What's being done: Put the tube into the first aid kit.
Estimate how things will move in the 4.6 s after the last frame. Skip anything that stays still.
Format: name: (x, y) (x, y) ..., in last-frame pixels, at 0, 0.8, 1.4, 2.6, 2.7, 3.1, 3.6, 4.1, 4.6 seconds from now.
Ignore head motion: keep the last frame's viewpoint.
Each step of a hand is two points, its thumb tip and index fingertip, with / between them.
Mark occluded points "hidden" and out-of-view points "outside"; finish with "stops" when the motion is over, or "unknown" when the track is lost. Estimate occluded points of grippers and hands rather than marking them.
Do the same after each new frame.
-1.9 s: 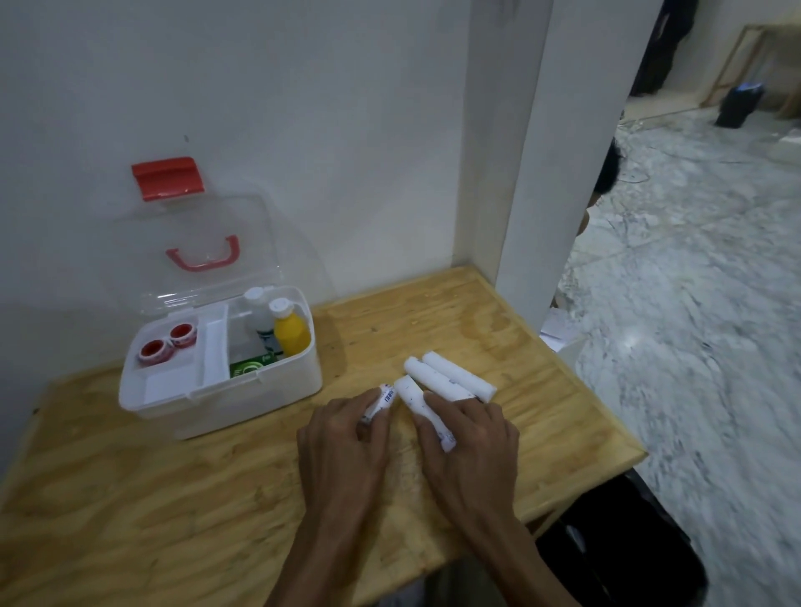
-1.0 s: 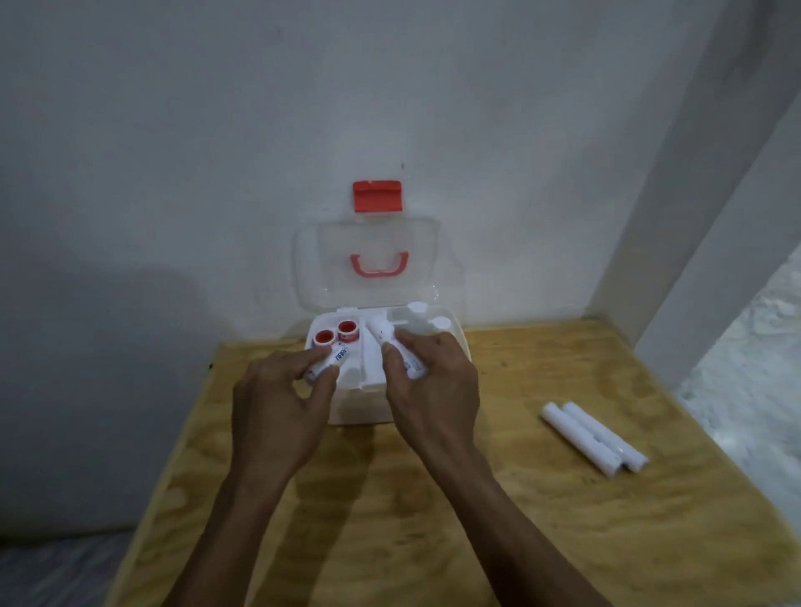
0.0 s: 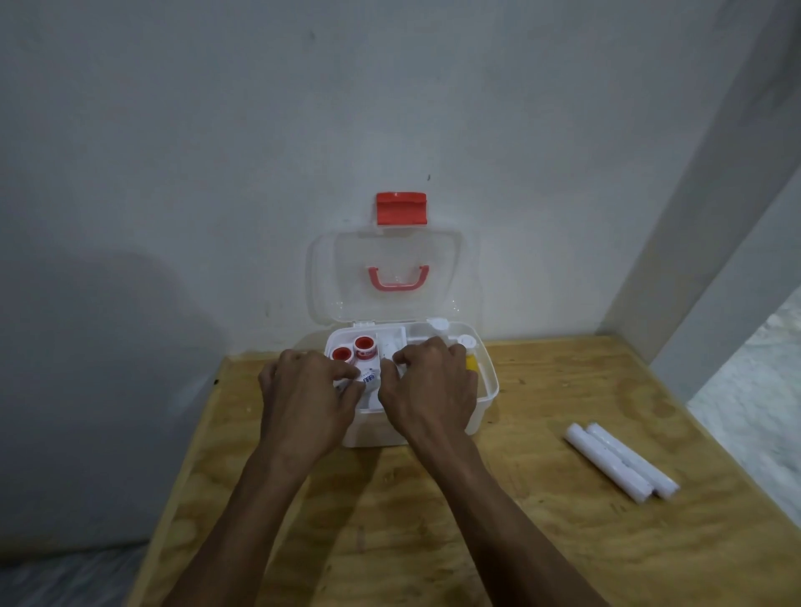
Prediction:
white bandage roll: (608, 463) (608, 463) (608, 463) (624, 450) (624, 450) (583, 438) (469, 342) (468, 371) (467, 384)
white bandage roll: (633, 459) (633, 459) (613, 442) (660, 449) (656, 451) (616, 441) (520, 350) (497, 367) (484, 382)
left hand: (359, 373)/(351, 362) (420, 394)/(407, 372) (609, 436)/(573, 407) (635, 428)/(628, 401) (631, 430)/(631, 405) (589, 435)/(589, 408) (468, 331)/(461, 312) (475, 365)/(477, 351) (468, 374)/(465, 365)
right hand: (387, 356)/(401, 350) (476, 372)/(475, 362) (609, 433)/(603, 413) (654, 423)/(651, 399) (652, 426)/(650, 403) (614, 426)/(618, 400) (524, 333)/(530, 315) (494, 358)/(494, 340) (483, 374)/(476, 371)

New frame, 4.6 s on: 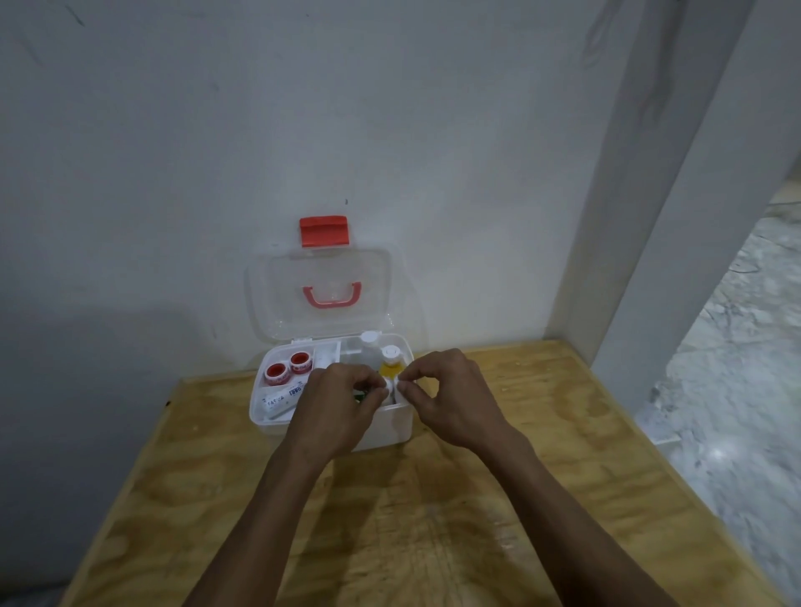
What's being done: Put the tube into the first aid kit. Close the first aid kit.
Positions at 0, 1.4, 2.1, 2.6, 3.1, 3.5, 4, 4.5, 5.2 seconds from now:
white bandage roll: (386, 392) (356, 381) stops
first aid kit with clear lid and red latch: (333, 370) (333, 370) (337, 375) (341, 394) (341, 396) (338, 393) (338, 395) (338, 395) (329, 368)
left hand: (384, 382)/(385, 374) (275, 273)/(242, 261) (279, 306)/(246, 284) (301, 406)/(274, 364) (298, 419)/(279, 373) (305, 371)/(280, 369) (328, 416)/(292, 367) (323, 417)/(278, 367) (309, 385)/(272, 341)
right hand: (400, 382)/(397, 379) (385, 264)/(409, 237) (382, 296)/(400, 275) (385, 385)/(400, 346) (377, 396)/(382, 369) (359, 372)/(378, 368) (353, 413)/(367, 368) (355, 409)/(392, 349) (339, 374)/(377, 326)

